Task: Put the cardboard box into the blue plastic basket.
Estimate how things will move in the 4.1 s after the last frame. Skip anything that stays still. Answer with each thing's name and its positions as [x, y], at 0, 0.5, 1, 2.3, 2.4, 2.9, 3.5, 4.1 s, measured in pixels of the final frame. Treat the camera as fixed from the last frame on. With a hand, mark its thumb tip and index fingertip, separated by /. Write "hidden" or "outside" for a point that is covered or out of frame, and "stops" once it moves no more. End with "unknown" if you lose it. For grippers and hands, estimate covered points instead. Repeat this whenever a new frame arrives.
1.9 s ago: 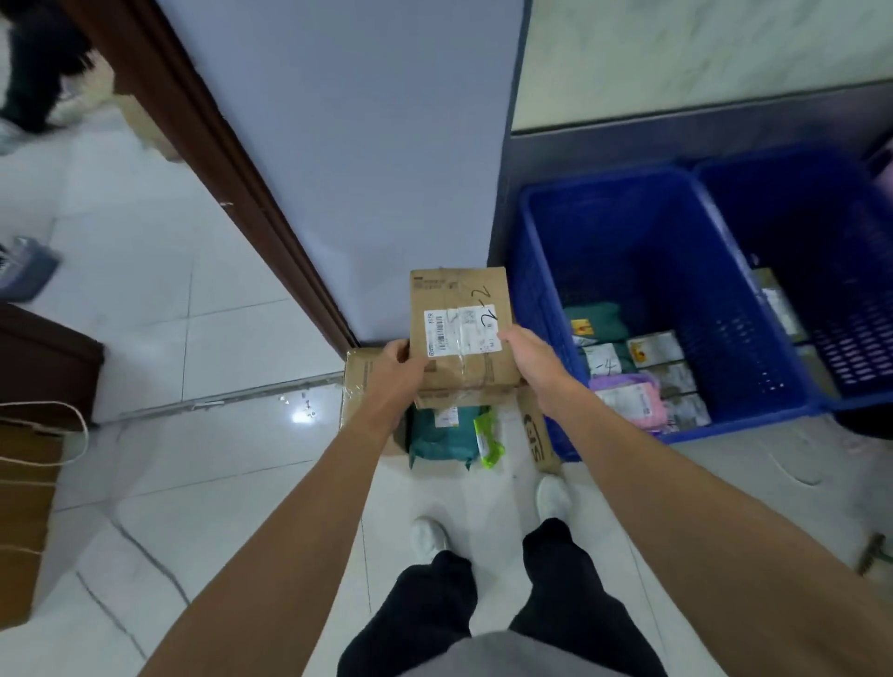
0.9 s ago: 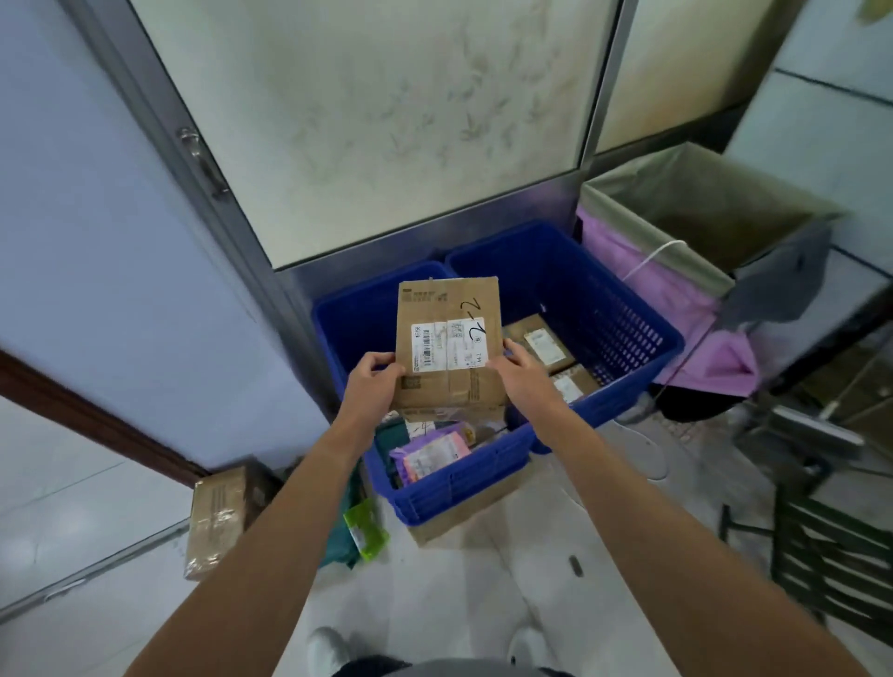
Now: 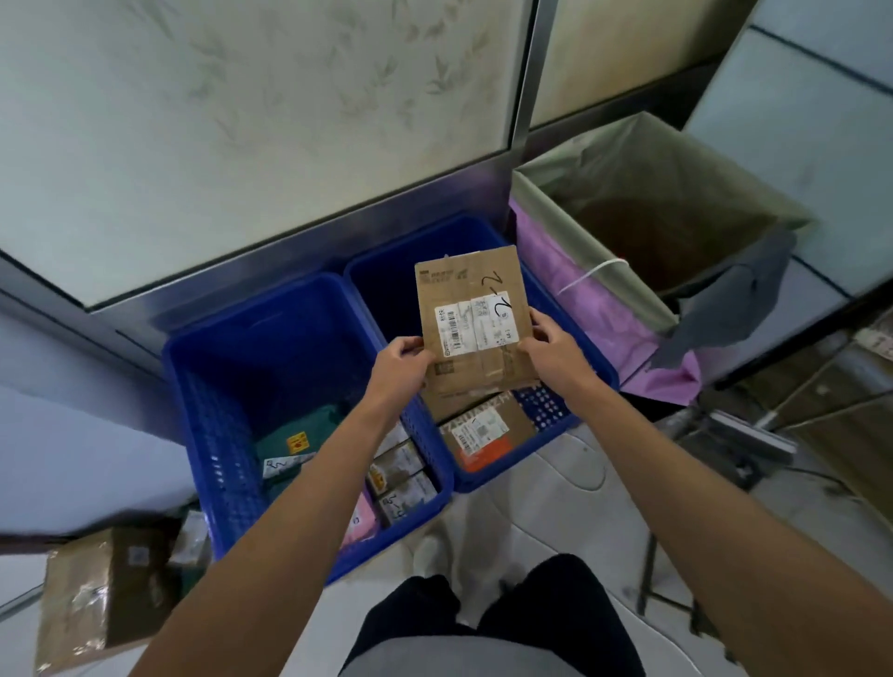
medium cardboard box marked 2-2: [474, 322] [512, 334] [528, 365] [524, 386] [524, 385] [524, 387] [528, 397] [526, 395]
left hand: [433, 350]/[429, 343] [508, 347]/[495, 344] [530, 373]/[523, 377] [529, 387]/[519, 385] [526, 381]/[518, 382] [539, 396]/[500, 383] [525, 421]/[507, 390] [534, 408]/[517, 402]
right hand: [510, 332]/[524, 307] [558, 312]/[552, 298] [562, 347]/[560, 337] [536, 379]/[553, 349] [536, 381]/[543, 344] [535, 383]/[531, 353] [552, 421]/[528, 392] [548, 417]/[531, 393]

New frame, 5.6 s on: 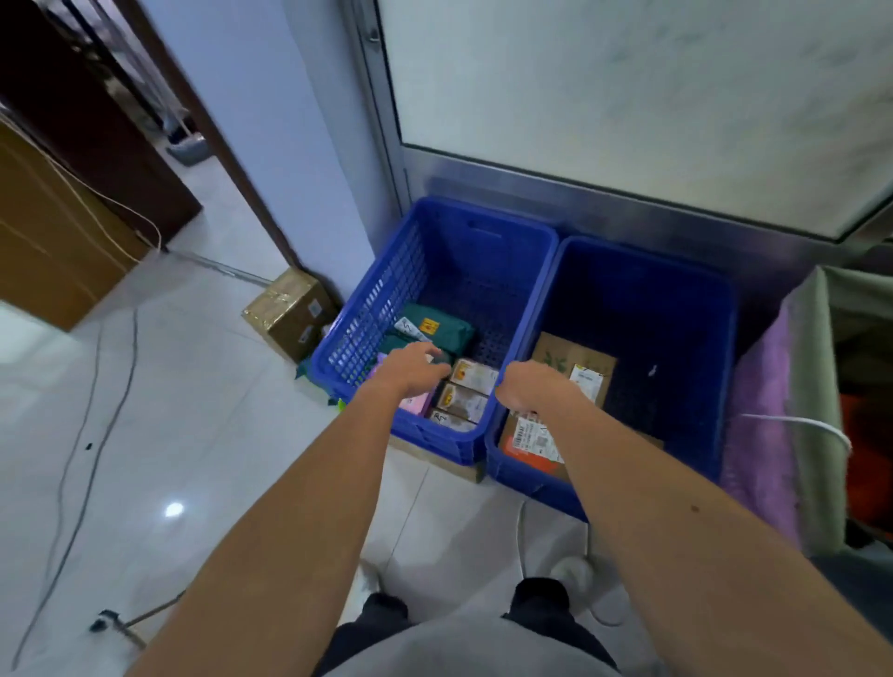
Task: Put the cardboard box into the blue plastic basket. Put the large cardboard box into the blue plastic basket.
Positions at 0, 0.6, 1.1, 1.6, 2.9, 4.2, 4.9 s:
large cardboard box marked 2-4: [290, 314] [290, 314] [290, 314] [290, 314] [289, 313] [239, 246] [245, 222]
left hand: [449, 368]/[439, 356] [246, 356]/[254, 346] [209, 304]/[214, 299] [189, 278]/[195, 280] [258, 313]/[260, 318] [158, 238]/[172, 237] [135, 181]/[158, 188]
right hand: [504, 387]/[515, 397] [298, 368]/[322, 366] [266, 307]/[284, 309] [248, 277]/[266, 280] [287, 285]/[300, 287] [255, 208]/[279, 203] [253, 195]/[292, 177]

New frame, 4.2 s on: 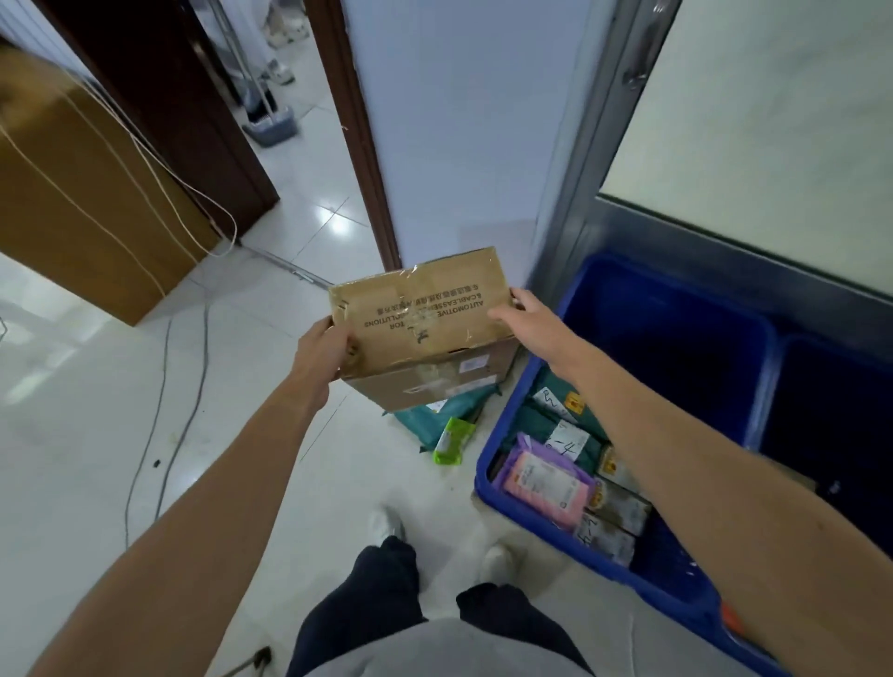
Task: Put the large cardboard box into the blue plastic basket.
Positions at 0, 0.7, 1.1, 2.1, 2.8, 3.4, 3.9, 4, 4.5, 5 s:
large cardboard box marked 2-4: [424, 329] [513, 344] [704, 424] outside outside [810, 560] [755, 576] [751, 577] [758, 587] [794, 590]
left hand: [351, 331]/[359, 324] [412, 318]/[414, 308] [625, 407]/[617, 410] outside outside outside [868, 564]/[842, 505] [849, 561]/[828, 500] [806, 575]/[835, 514] [870, 619]/[891, 544]
right hand: [490, 310]/[501, 292] [628, 384]/[656, 340] outside outside outside outside outside outside outside outside

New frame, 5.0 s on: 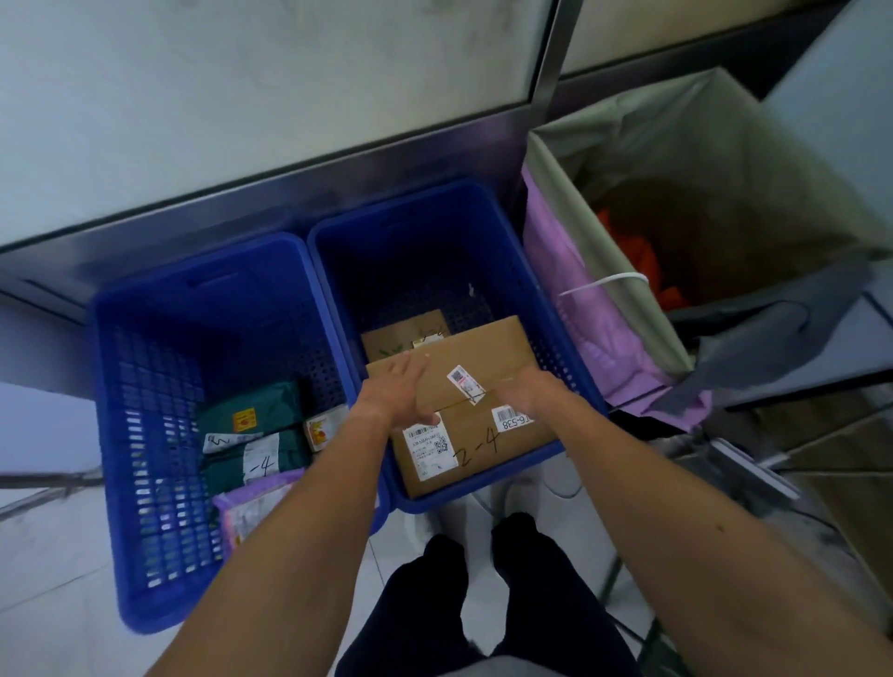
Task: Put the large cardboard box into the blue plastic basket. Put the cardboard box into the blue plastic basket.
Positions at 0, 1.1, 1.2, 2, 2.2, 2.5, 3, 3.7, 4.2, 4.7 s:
large cardboard box marked 2-4: [460, 405] [474, 390] stops
small taped cardboard box with white label: [133, 496] [133, 496] [133, 496] [133, 496] [133, 496] [133, 496] [133, 496] [125, 494] [89, 496] outside
left hand: [439, 421]/[425, 352] outside/[222, 631] outside outside outside outside [50, 561]/[63, 557] [112, 527]/[116, 517] [62, 533]/[72, 506] outside
right hand: [501, 386]/[506, 397] [349, 617]/[373, 603] [302, 651]/[332, 647] outside outside outside/[24, 647] [113, 545]/[121, 541] [152, 482]/[157, 480] [113, 481]/[126, 485] outside

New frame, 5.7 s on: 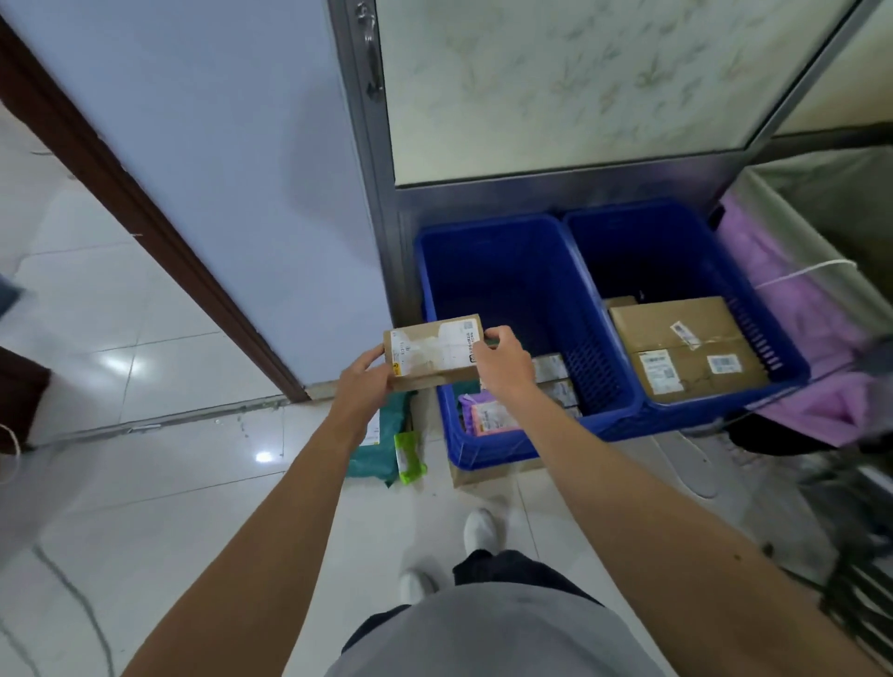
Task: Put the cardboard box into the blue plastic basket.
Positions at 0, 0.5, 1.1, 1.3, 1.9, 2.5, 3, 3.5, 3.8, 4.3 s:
small taped cardboard box with white label: [435, 352] [512, 336] [569, 305] [559, 318] [537, 333] [531, 344] [531, 349] [535, 343] stops
left hand: [396, 362]/[395, 342] [475, 347]/[471, 324] [550, 310]/[533, 305] [540, 322]/[531, 321] [527, 342]/[521, 339] [517, 346]/[506, 347] [514, 350]/[502, 347] [529, 351]/[515, 345] [535, 345]/[521, 341] [541, 339]/[522, 333]
right hand: [478, 339]/[482, 335] [558, 330]/[561, 321] [594, 299]/[599, 303] [578, 312]/[588, 309] [543, 337]/[562, 317] [550, 339]/[549, 320] [544, 345]/[534, 327] [545, 353]/[549, 338] [551, 355]/[557, 339] [570, 345]/[576, 343]

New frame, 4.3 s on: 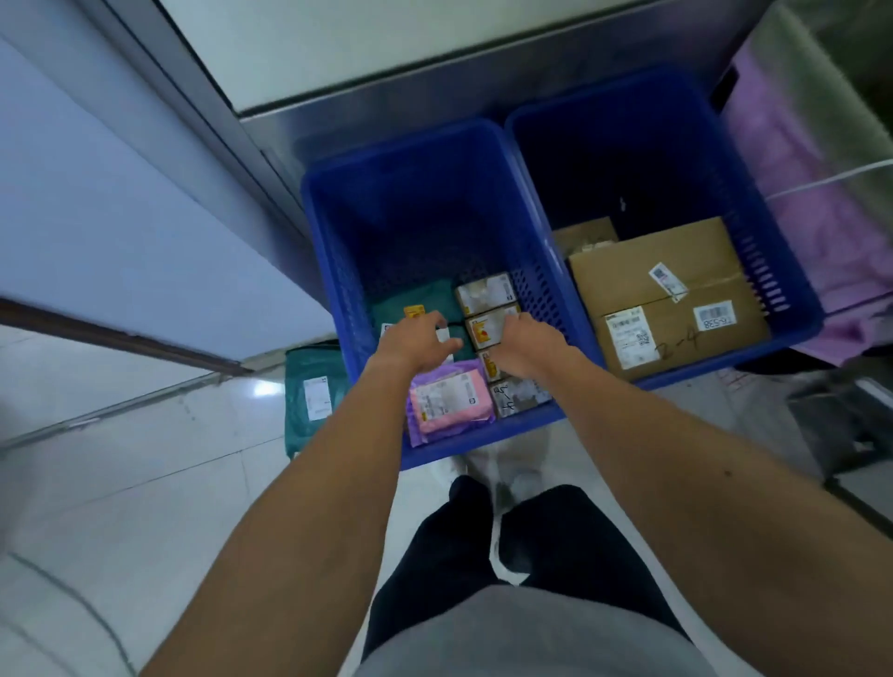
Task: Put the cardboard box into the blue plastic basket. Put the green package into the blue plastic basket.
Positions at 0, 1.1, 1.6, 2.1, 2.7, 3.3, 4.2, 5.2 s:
small lime-green package: [365, 423] [365, 423] [365, 423] [365, 423] [363, 426] [362, 423] [278, 411] [204, 408]
left hand: [460, 342]/[440, 326] [299, 520]/[291, 521] [252, 473]/[251, 481] [308, 456]/[310, 458] [339, 425]/[348, 416] [337, 420]/[343, 420] [263, 427]/[272, 420] [128, 441]/[152, 430]
right hand: [499, 346]/[512, 333] [432, 466]/[439, 466] [304, 466]/[316, 463] [328, 429]/[344, 436] [351, 420]/[358, 420] [347, 411]/[356, 412] [266, 445]/[270, 441] [226, 434]/[270, 420]

